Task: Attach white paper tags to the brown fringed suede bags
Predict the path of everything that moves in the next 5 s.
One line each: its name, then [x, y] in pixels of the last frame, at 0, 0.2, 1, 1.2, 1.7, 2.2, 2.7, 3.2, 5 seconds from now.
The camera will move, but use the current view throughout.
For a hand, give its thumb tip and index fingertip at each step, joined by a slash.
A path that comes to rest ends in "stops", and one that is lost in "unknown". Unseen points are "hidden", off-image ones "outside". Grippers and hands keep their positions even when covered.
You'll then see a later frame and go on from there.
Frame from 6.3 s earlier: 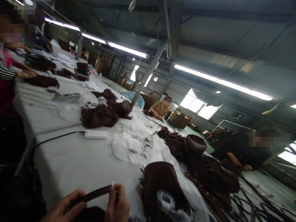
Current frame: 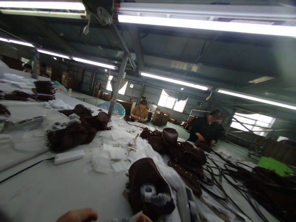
brown bag strap with white protective sleeve: hidden outside outside outside outside outside [122, 221] hidden [98, 208]

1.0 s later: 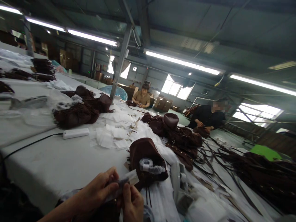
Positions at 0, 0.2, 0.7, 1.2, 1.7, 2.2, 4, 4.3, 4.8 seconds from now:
brown bag strap with white protective sleeve: [123, 184] [121, 182] [122, 187] [111, 189] [124, 181] hidden [105, 171] [101, 167] [104, 171]
left hand: [119, 183]/[118, 184] [119, 182]/[119, 188] [120, 187]/[113, 194] [90, 180]/[82, 192] [116, 188]/[113, 195] [113, 192]/[114, 194] [95, 172]/[98, 179] [96, 165]/[97, 174] [99, 166]/[101, 173]
right hand: [126, 183]/[120, 194] [121, 184]/[114, 196] [130, 181]/[124, 192] [139, 179]/[133, 182] [133, 176]/[130, 180] [110, 176]/[110, 170] [116, 155]/[110, 160] unknown

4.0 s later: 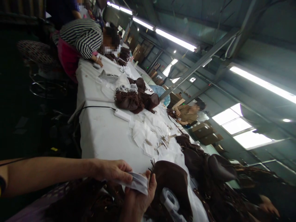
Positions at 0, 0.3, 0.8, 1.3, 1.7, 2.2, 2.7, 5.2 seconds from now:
brown bag strap with white protective sleeve: [138, 183] [137, 175] [137, 181] [138, 184] [136, 183] [135, 192] [134, 197] [131, 197]
left hand: [132, 178]/[129, 184] [134, 171]/[130, 179] [137, 175]/[133, 180] [136, 183]/[139, 181] [139, 182]/[138, 186] [136, 189]/[139, 191] [132, 195]/[136, 193] [128, 199]/[127, 201]

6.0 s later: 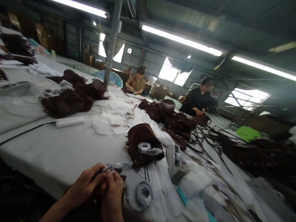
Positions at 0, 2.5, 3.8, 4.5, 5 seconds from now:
brown bag strap with white protective sleeve: [108, 169] [111, 173] [99, 161] stops
tan paper strip: hidden hidden [120, 165] [106, 172] [104, 171]
right hand: [110, 169]/[106, 177] [121, 163]/[121, 160] [123, 148]/[122, 148] [105, 164]/[102, 171] [102, 168]/[100, 163]

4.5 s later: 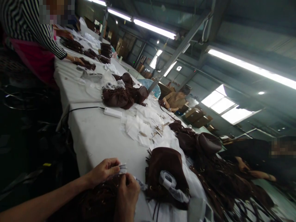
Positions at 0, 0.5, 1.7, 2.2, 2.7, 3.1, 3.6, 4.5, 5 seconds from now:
brown bag strap with white protective sleeve: [122, 169] [122, 167] [123, 174] [124, 175] [124, 174] [124, 176] [123, 176] [121, 186] [120, 185]
tan paper strip: [122, 182] [123, 182] [123, 177] [124, 177] [122, 176] [124, 178] [124, 186] [125, 177] [124, 173]
left hand: [122, 167]/[120, 169] [121, 167]/[123, 169] [122, 175]/[124, 166] [122, 175]/[122, 174] unknown
right hand: [124, 173]/[119, 179] [123, 177]/[122, 169] [123, 175]/[120, 178] [126, 178]/[121, 177] [124, 179]/[119, 184] [124, 179]/[121, 188] [122, 213]/[126, 185] [124, 179]/[124, 183] [125, 182]/[124, 177]

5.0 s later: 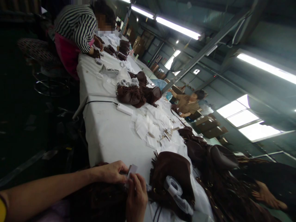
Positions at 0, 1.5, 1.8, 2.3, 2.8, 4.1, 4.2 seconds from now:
brown bag strap with white protective sleeve: [128, 182] [124, 174] [127, 177] [123, 179] [124, 175] stops
tan paper strip: [132, 171] [129, 168] [133, 165] [131, 170] [134, 168] [132, 162] [133, 163]
left hand: [129, 182]/[133, 183] [129, 165]/[124, 170] [131, 165]/[126, 170] [133, 163]/[130, 168] [132, 169]/[130, 170] [133, 162]/[129, 165] [133, 163]/[127, 166]
right hand: [132, 180]/[131, 174] [130, 181]/[127, 172] [128, 181]/[127, 175] [125, 184]/[124, 174] [128, 179]/[128, 174] [130, 174]/[127, 172] [129, 175]/[126, 175]

